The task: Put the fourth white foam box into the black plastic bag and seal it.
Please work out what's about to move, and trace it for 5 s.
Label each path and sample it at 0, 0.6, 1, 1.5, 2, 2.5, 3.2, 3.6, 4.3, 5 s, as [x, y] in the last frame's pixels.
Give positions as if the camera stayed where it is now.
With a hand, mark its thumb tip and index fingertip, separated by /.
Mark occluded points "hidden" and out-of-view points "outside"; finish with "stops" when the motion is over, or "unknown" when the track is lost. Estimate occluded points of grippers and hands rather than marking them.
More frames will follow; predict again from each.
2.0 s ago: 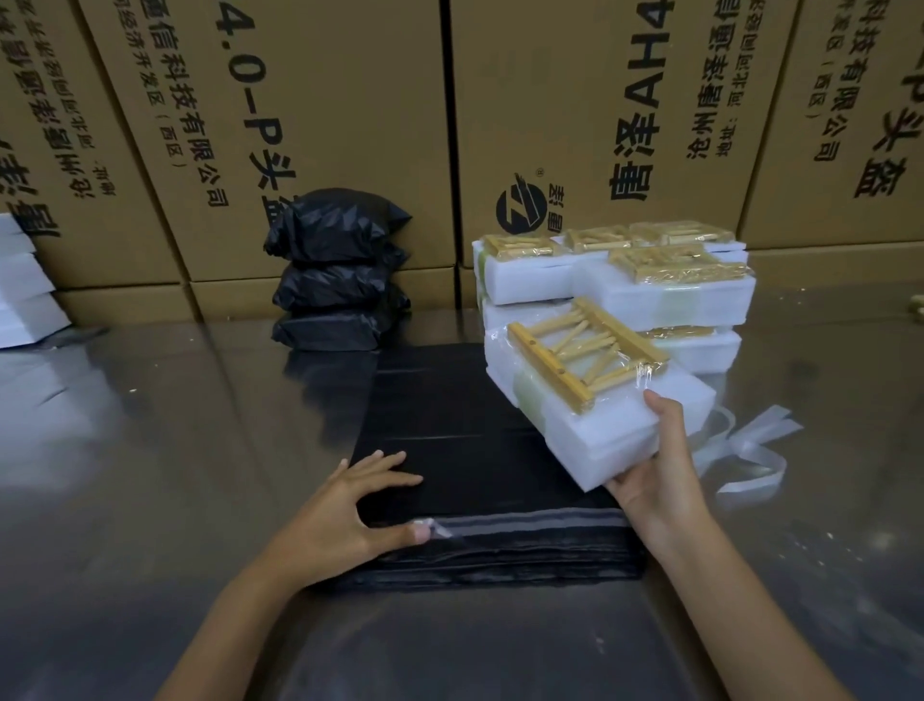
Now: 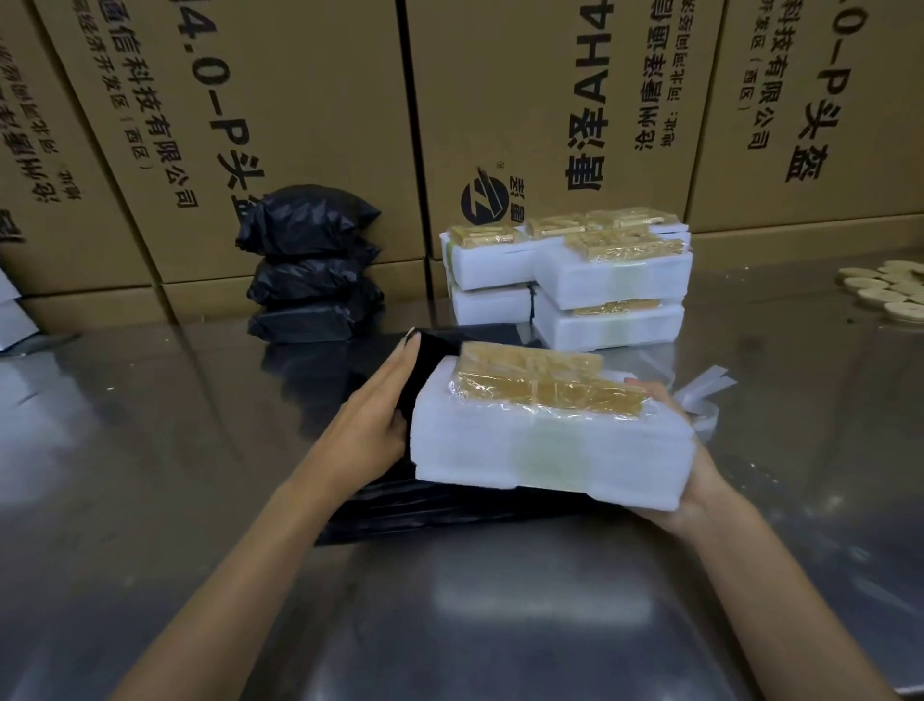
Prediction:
white foam box with wooden frame: [549, 431] [549, 412] [502, 420] [525, 414] [511, 403] [545, 369] hidden hidden hidden hidden
black plastic mailer bag: [419, 369] [398, 375] [377, 369] [460, 327] [493, 349] [486, 362] [465, 373] [472, 367] [494, 416] [488, 393]
translucent adhesive backing strip: hidden hidden hidden hidden hidden [471, 463] [460, 481] [473, 457] [509, 530] [496, 536]
left hand: [408, 423]/[418, 331] [465, 452]/[467, 355] [492, 315]/[484, 289] [577, 330]/[595, 331] [422, 371]/[409, 390] [374, 419]/[392, 408] [352, 442]/[375, 434] [359, 431]/[403, 385] [486, 344]/[432, 322] [476, 392]/[424, 344]
right hand: [628, 381]/[605, 405] [555, 380]/[542, 393] [492, 412]/[519, 389] [516, 383]/[501, 386] [502, 366]/[494, 384] [506, 338]/[491, 338] [480, 399]/[467, 414] [522, 393]/[529, 394] [499, 327]/[534, 306] [510, 391]/[532, 371]

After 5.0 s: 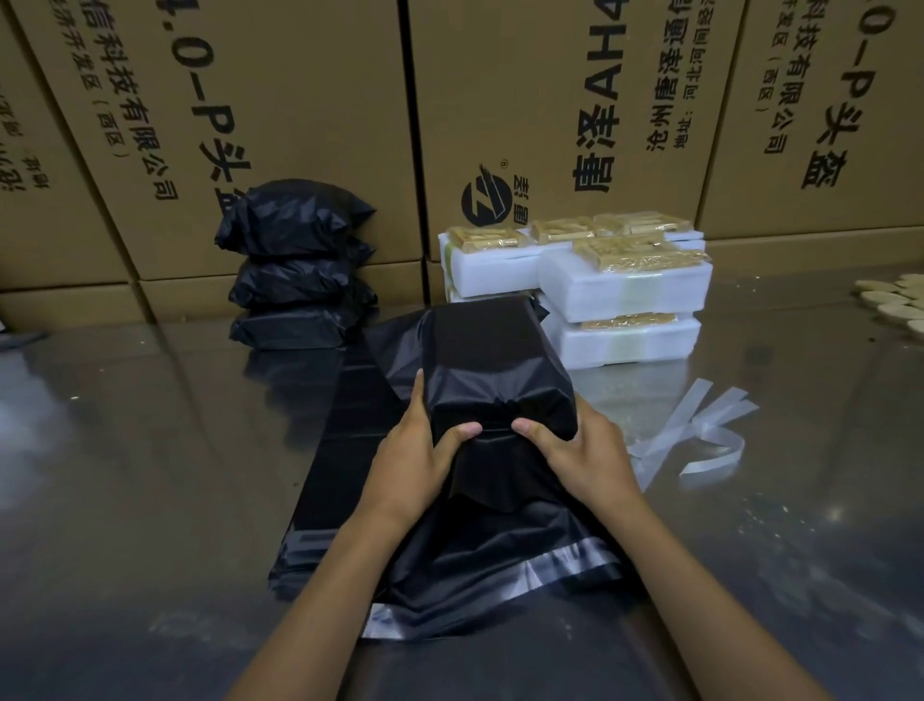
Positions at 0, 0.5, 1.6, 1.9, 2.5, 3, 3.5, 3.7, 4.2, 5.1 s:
black plastic mailer bag: [491, 419] [483, 429] [467, 441] [466, 427] [495, 473] [502, 475] [493, 483] [491, 485] [486, 483] [503, 474]
translucent adhesive backing strip: [498, 585] [486, 605] hidden hidden hidden hidden [358, 435] [358, 432] [390, 374] [617, 358]
left hand: [478, 420]/[420, 361] [466, 451]/[404, 399] [383, 543]/[409, 493] [322, 419]/[348, 417] [395, 436]/[391, 448] [396, 449]/[391, 467] [347, 443]/[349, 429] [345, 444]/[330, 413] [352, 425]/[335, 409] [386, 456]/[372, 441]
right hand: [516, 417]/[539, 394] [505, 448]/[535, 417] [575, 485]/[555, 442] [608, 442]/[587, 453] [579, 426]/[576, 444] [594, 396]/[596, 386] [362, 419]/[344, 424] [364, 422]/[347, 421] [400, 356]/[394, 360] [647, 328]/[645, 324]

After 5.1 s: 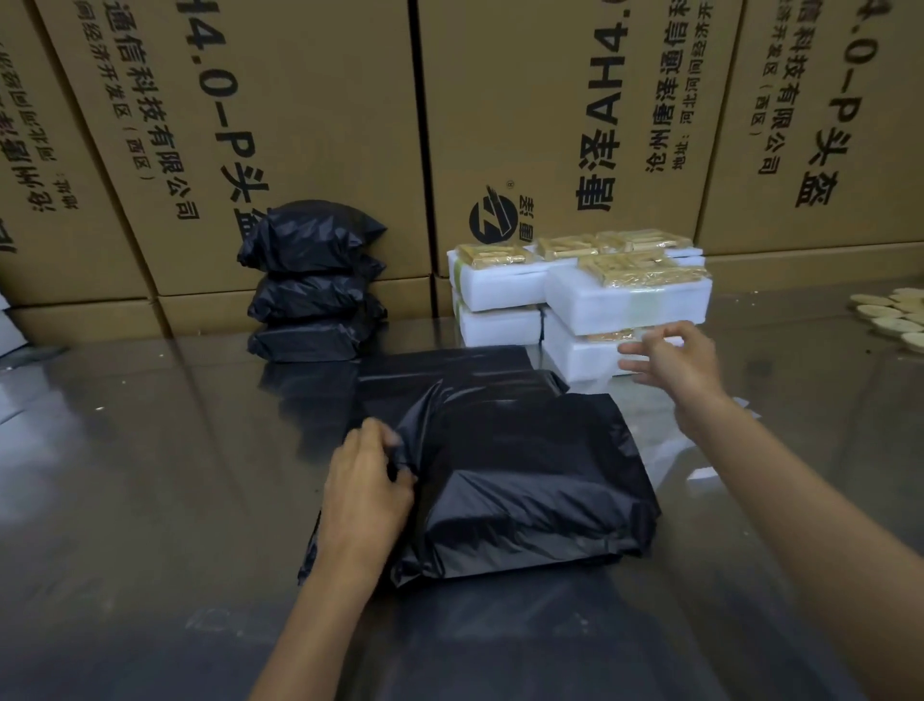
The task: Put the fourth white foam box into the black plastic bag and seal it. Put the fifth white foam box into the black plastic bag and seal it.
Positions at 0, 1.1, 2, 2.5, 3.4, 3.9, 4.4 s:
black plastic mailer bag: [520, 477] [552, 465] [433, 295] [409, 312] stops
white foam box with wooden frame: [497, 278] [497, 278] [497, 278] [497, 278] [485, 239] [582, 295] [592, 399]
black plastic mailer bag: [419, 373] [419, 373] [419, 373] [419, 373] [419, 373] [419, 373] [446, 445]
translucent adhesive backing strip: [624, 369] [674, 425] hidden hidden hidden hidden hidden
translucent adhesive backing strip: [470, 520] [470, 520] [470, 520] [470, 520] [470, 520] [470, 520] [495, 506]
left hand: [407, 462]/[395, 447] [551, 396]/[548, 358] [388, 290]/[389, 298] [424, 355]/[417, 323] [446, 369]/[442, 353] [454, 502]/[441, 474] [426, 484]/[415, 468]
right hand: [652, 340]/[650, 336] [685, 414]/[711, 374] [459, 293]/[463, 282] [428, 312]/[452, 329] [483, 236]/[502, 249] [603, 298]/[598, 311] [676, 396]/[637, 414]

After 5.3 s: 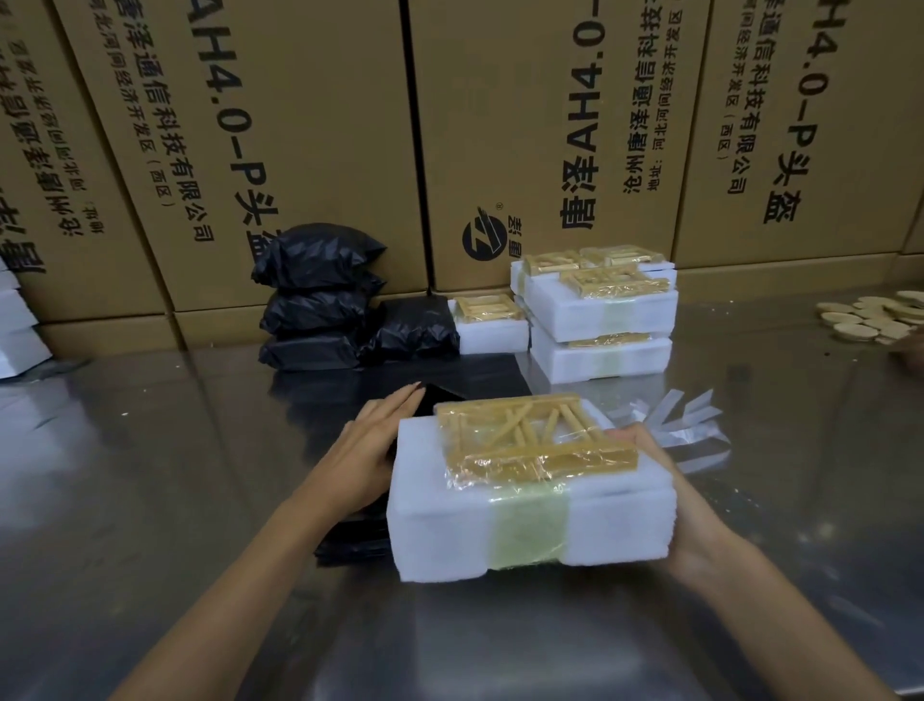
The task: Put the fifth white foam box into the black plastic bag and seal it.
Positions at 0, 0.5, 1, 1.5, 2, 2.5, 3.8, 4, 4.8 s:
white foam box with wooden frame: [530, 487] [533, 446] [527, 439] [512, 431] [515, 428] [507, 403] hidden hidden hidden
black plastic mailer bag: [419, 387] [415, 400] [384, 405] [409, 388] [487, 373] [490, 375] [444, 427] [453, 439] [466, 435]
translucent adhesive backing strip: hidden hidden hidden hidden hidden [468, 484] [438, 529] [455, 544] hidden
left hand: [416, 440]/[421, 380] [409, 453]/[424, 376] [460, 383]/[466, 368] [514, 334]/[534, 348] [461, 382]/[423, 383] [408, 412]/[419, 411] [332, 496]/[345, 485] [340, 413]/[345, 422] [455, 441]/[420, 397]
right hand: [613, 432]/[586, 458] [607, 425]/[579, 432] [506, 440]/[540, 428] [486, 420]/[528, 413] [497, 410]/[500, 423] [494, 387]/[501, 383] [484, 463]/[492, 461] [531, 373]/[525, 392] [519, 433]/[538, 434]

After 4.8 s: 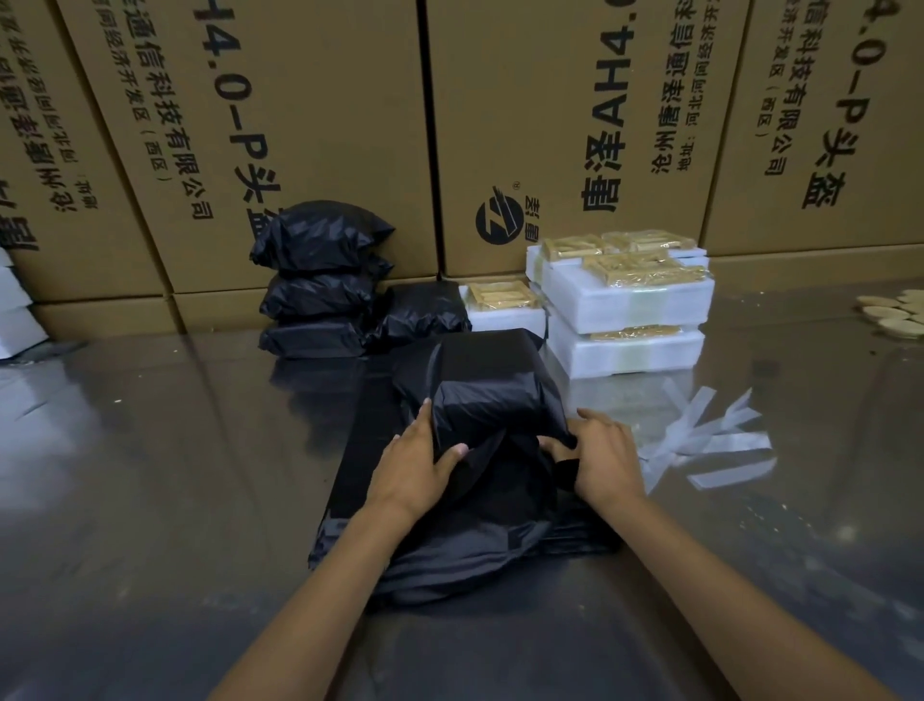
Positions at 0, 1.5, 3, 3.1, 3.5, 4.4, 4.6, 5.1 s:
black plastic mailer bag: [479, 434] [506, 451] [506, 458] [504, 459] [487, 452] [485, 454] [496, 458] [519, 455]
translucent adhesive backing strip: hidden hidden hidden hidden hidden [432, 348] [468, 352] [627, 388]
left hand: [467, 441]/[429, 391] [418, 411]/[415, 431] [414, 401]/[409, 431] [414, 415]/[405, 430] [393, 404]/[388, 395] [388, 390]/[378, 382] [399, 415]/[390, 424] [426, 411]/[439, 406]
right hand: [538, 434]/[558, 434] [584, 408]/[577, 417] [474, 387]/[481, 370] [472, 375]/[480, 354] [390, 382]/[378, 385] [427, 328]/[420, 331] [476, 315]/[463, 313] [581, 361]/[598, 347]

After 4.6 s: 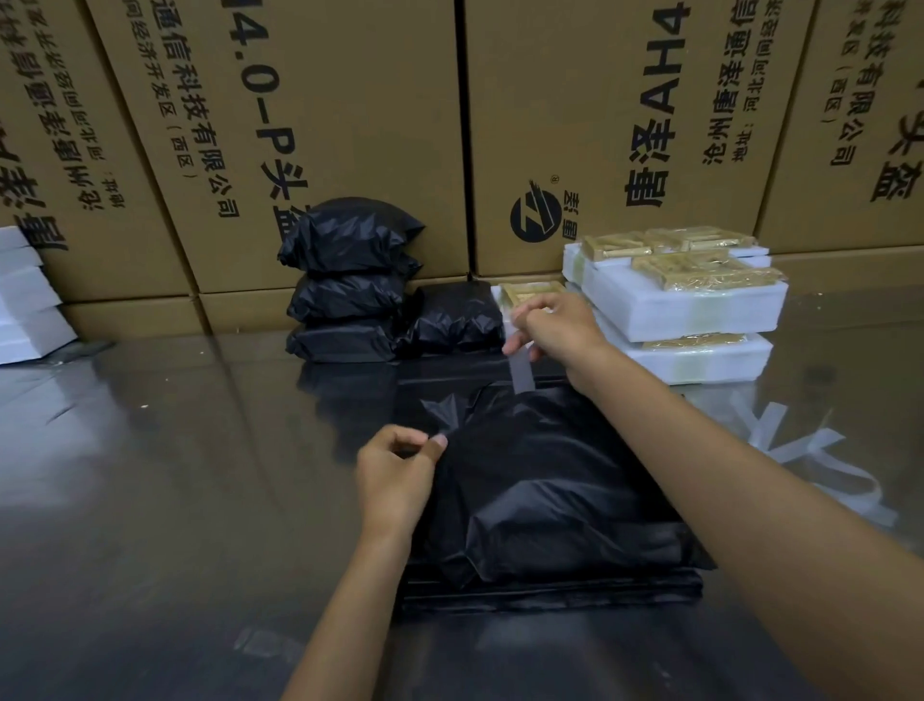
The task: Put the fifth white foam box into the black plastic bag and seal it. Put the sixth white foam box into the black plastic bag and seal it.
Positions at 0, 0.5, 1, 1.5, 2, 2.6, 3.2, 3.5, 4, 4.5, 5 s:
black plastic mailer bag: [549, 484] [579, 484] [594, 488] [592, 488] [555, 423] [463, 282] [445, 275] [456, 277] stops
white foam box with wooden frame: [523, 304] [523, 304] [523, 304] [523, 304] [523, 304] [523, 304] [523, 304] [549, 308] [557, 290] [576, 289] [642, 344]
translucent adhesive backing strip: [521, 367] [702, 412] [759, 436] hidden hidden hidden hidden hidden hidden hidden hidden
left hand: [442, 434]/[432, 445] [475, 433]/[491, 430] [695, 443]/[675, 444] [673, 407]/[658, 404] [540, 398]/[506, 412] [446, 314]/[422, 259] [493, 297]/[496, 254] [541, 338]/[542, 294] [554, 314]/[544, 290] [570, 320]/[557, 288] [526, 467]/[531, 437]
right hand: [525, 324]/[512, 322] [643, 376]/[661, 360] [733, 451]/[755, 406] [721, 430]/[735, 405] [622, 399]/[609, 411] [487, 281]/[493, 288] [546, 308]/[541, 323] [572, 346]/[558, 358] [558, 300]/[570, 317] [560, 268]/[604, 302] [678, 320]/[697, 328]

